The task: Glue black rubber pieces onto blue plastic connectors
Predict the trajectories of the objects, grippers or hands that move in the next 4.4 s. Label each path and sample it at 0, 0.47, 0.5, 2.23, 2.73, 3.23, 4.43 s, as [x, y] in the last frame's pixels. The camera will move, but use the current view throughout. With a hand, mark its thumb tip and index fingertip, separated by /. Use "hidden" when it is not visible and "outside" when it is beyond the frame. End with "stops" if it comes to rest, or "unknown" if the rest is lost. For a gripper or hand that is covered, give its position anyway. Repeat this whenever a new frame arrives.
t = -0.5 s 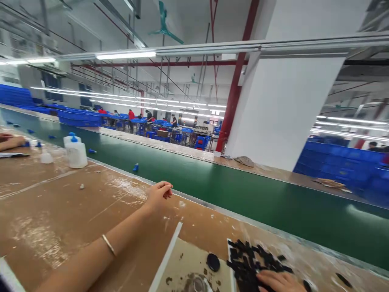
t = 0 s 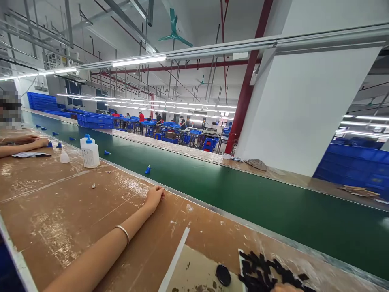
blue plastic connector: [148, 170] [148, 170] [148, 170] [167, 173] [169, 174] [195, 240] [208, 289]
left hand: [165, 185]/[165, 191] [169, 184]/[168, 187] [169, 184]/[168, 186] [171, 175]/[162, 167] [174, 173]/[172, 173] [192, 233]/[198, 227] [214, 288]/[217, 264]

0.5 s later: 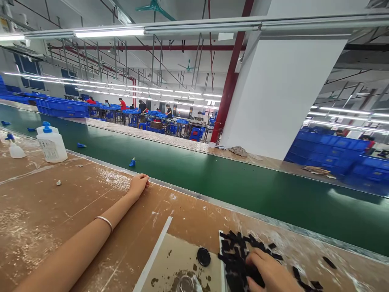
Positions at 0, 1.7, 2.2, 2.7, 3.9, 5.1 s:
blue plastic connector: [132, 163] [149, 165] [151, 166] [169, 236] outside [163, 232]
black rubber piece: hidden hidden hidden [218, 283] [193, 291] [165, 228]
left hand: [150, 177]/[149, 179] [153, 167]/[143, 159] [157, 165]/[155, 165] [168, 228]/[176, 220] [188, 284]/[194, 256] [165, 220]/[172, 213]

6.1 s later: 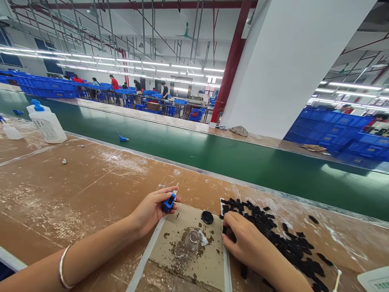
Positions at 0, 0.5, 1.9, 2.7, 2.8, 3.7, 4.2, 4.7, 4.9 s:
blue plastic connector: [170, 202] [176, 206] [169, 213] [130, 177] stops
blue plastic connector: [123, 139] [123, 139] [123, 139] [123, 139] [123, 139] [123, 139] [161, 145] [178, 138] [191, 138]
black rubber piece: hidden hidden hidden [223, 224] [216, 225] [199, 239] [207, 227] [216, 214] [217, 215]
left hand: [172, 195]/[177, 188] [179, 207]/[186, 192] [176, 208]/[182, 203] [155, 178]/[155, 175] [156, 180]/[158, 175] [158, 168]/[158, 162] [164, 151]/[161, 146] [176, 145]/[174, 145] [183, 157]/[183, 161]
right hand: [228, 232]/[226, 234] [224, 224]/[214, 215] [222, 224]/[216, 225] [224, 228]/[220, 225] [220, 230]/[215, 222] [206, 241]/[196, 230] unknown

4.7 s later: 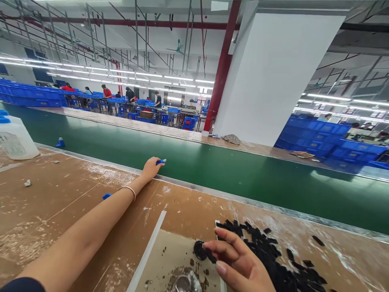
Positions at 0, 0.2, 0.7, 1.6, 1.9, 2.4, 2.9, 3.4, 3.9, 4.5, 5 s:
blue plastic connector: [160, 162] [163, 190] hidden outside outside outside hidden outside outside [141, 291] [145, 233]
black rubber piece: [211, 257] [213, 261] outside outside outside outside [176, 283] [167, 263] [160, 248] [163, 253] hidden
left hand: [166, 160]/[165, 159] [174, 175]/[174, 179] [159, 224]/[162, 230] outside outside outside [174, 281]/[190, 278] [168, 243]/[176, 250] [159, 227]/[175, 244] [162, 229]/[180, 245] [159, 223]/[163, 211]
right hand: [222, 262]/[216, 233] [225, 269]/[218, 235] outside/[189, 279] outside/[208, 274] outside outside outside/[224, 270] [242, 257]/[237, 257] [252, 281]/[234, 275] [237, 275]/[231, 282] [230, 278]/[223, 281]

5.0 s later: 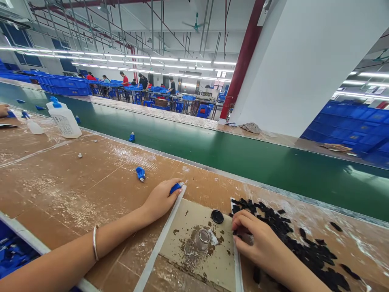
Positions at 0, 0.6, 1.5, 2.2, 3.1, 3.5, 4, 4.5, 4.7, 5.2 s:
blue plastic connector: [176, 188] [162, 180] [144, 168] stops
blue plastic connector: [132, 137] [132, 137] [132, 137] [132, 137] [157, 145] [160, 141] [189, 200] hidden hidden hidden
black rubber piece: [235, 233] [226, 234] [211, 235] [210, 236] [211, 234] [216, 231] [224, 226] [215, 236] [213, 234] hidden
left hand: [182, 189]/[184, 182] [165, 183]/[171, 181] [190, 201]/[192, 201] [186, 195]/[188, 198] [166, 156]/[166, 149] [169, 145]/[166, 144] [197, 204]/[196, 194] [209, 244]/[213, 224] [209, 243]/[210, 224] [207, 238]/[208, 222]
right hand: [241, 233]/[235, 234] [234, 233]/[230, 242] [218, 241]/[210, 225] [217, 241]/[208, 222] [218, 238]/[213, 217] unknown

